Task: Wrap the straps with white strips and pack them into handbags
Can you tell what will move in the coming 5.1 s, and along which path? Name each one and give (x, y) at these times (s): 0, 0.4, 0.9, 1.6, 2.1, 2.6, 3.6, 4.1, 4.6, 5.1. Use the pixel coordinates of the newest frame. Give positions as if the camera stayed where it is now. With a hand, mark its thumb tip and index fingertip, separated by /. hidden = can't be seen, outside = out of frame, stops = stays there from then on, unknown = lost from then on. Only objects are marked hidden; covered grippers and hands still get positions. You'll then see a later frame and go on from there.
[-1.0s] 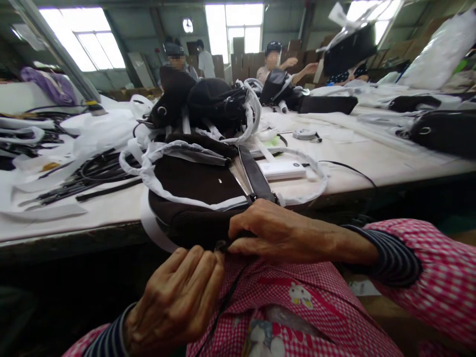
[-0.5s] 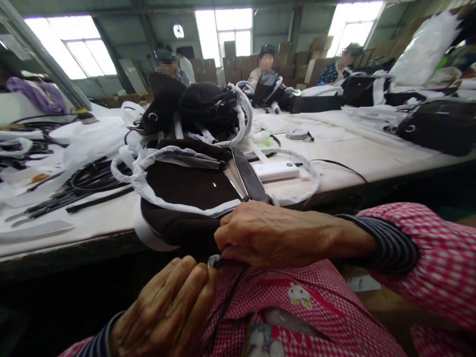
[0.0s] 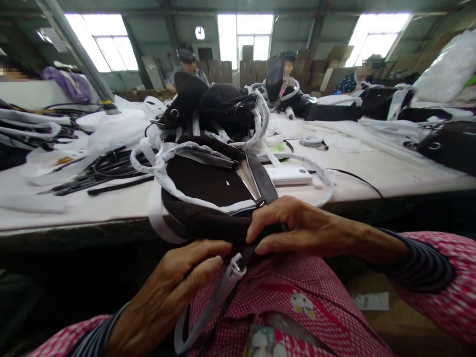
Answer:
white fabric sleeve strip: (216, 302) (215, 307) (239, 266) (235, 271) (237, 264) (244, 262) (269, 277) (237, 295) (216, 287) (188, 288)
thin black strap: (246, 255) (251, 262) (247, 258) (254, 259) (244, 260) (250, 258) hidden hidden (216, 334) (216, 330)
left hand: (224, 255)/(236, 252) (242, 262)/(241, 281) (247, 248)/(244, 265) (249, 248)/(243, 272) (247, 247)/(241, 271) (250, 244)/(248, 264) (238, 264)/(246, 276) (189, 262)/(199, 251) (116, 275)/(126, 249) (77, 285)/(95, 253)
right hand: (258, 255)/(248, 250) (261, 265)/(251, 259) (259, 256)/(250, 253) (265, 262)/(255, 251) (253, 268)/(254, 251) (256, 269)/(257, 257) unknown

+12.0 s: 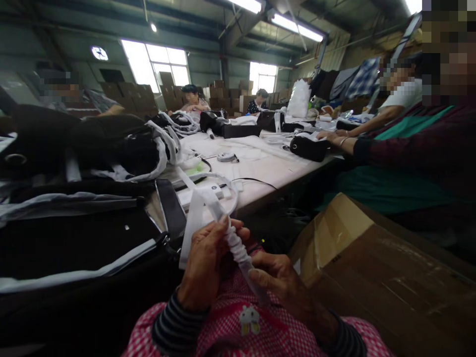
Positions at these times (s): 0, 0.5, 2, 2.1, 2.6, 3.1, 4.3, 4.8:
white fabric sleeve strip: (227, 226) (212, 210) (208, 223) (211, 226) (199, 213) (204, 227) (197, 213) (207, 221)
thin black strap: (251, 278) (233, 256) (229, 256) (233, 264) (221, 254) (231, 277) (223, 247) (224, 249)
left hand: (232, 216)/(241, 226) (213, 181)/(220, 194) (187, 169)/(190, 176) (190, 170)/(192, 178) (165, 151)/(176, 161) (179, 167)/(186, 179) (184, 191)/(203, 191) (200, 197)/(209, 203)
right hand: (250, 273)/(245, 277) (234, 267)/(234, 274) (235, 263)/(234, 290) (240, 272)/(238, 300) (228, 253)/(215, 251) (234, 274)/(234, 293) (222, 250)/(221, 266) (229, 248)/(218, 259)

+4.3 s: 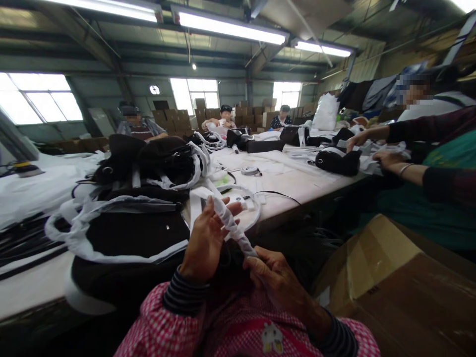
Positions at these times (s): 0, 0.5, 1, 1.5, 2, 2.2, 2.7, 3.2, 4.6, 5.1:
white fabric sleeve strip: (227, 218) (235, 226) (225, 216) (229, 235) (223, 236) (222, 236) (219, 216) (239, 208) (172, 193) (198, 250)
thin black strap: (248, 252) (249, 253) (246, 250) (253, 274) (252, 265) (251, 264) (260, 267) (286, 290) hidden hidden
left hand: (218, 198)/(231, 199) (230, 205)/(237, 211) (204, 173)/(211, 179) (213, 187)/(214, 195) (191, 197)/(193, 201) (188, 196)/(192, 201) (185, 177)/(193, 177) (201, 147)/(209, 152) (234, 190)/(230, 199) (241, 223)/(238, 230)
right hand: (247, 255)/(245, 270) (254, 253)/(242, 263) (248, 247)/(247, 266) (254, 271)/(258, 295) (257, 275)/(250, 264) (251, 263)/(247, 259) (265, 262)/(253, 255) (287, 264)/(280, 274) (262, 253)/(257, 242) (262, 247)/(264, 244)

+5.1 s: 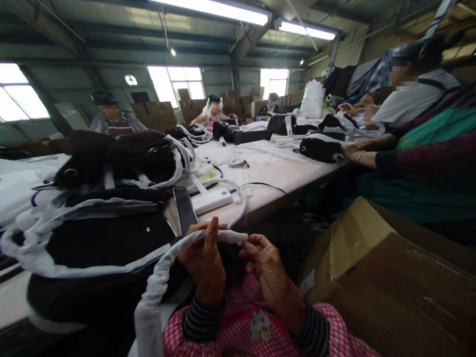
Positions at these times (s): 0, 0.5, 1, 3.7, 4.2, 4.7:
white fabric sleeve strip: (175, 253) (198, 268) (205, 251) (238, 302) (240, 310) (234, 305)
left hand: (220, 220)/(217, 227) (235, 234)/(234, 239) (246, 219)/(249, 223) outside/(223, 343) outside/(223, 328) outside/(209, 347)
right hand: (244, 242)/(248, 238) (257, 245)/(259, 245) (266, 225)/(268, 221) (263, 255)/(268, 259) (262, 260)/(266, 264) (263, 246)/(264, 247)

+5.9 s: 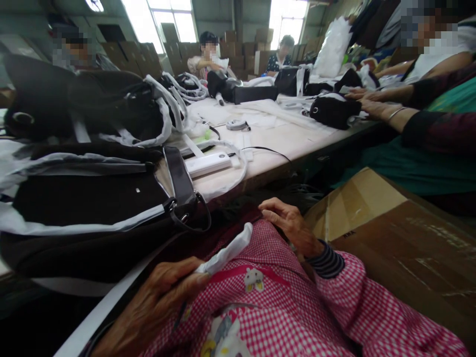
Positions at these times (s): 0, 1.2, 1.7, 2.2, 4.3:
white fabric sleeve strip: (222, 258) (217, 275) (216, 275) (215, 272) (185, 279)
left hand: (204, 279)/(206, 288) (202, 301)/(195, 341) (188, 326)/(184, 341) unknown
right hand: (259, 219)/(255, 217) (246, 227)/(251, 234) (250, 228)/(250, 228) (249, 226)/(254, 229) (238, 236)/(227, 237)

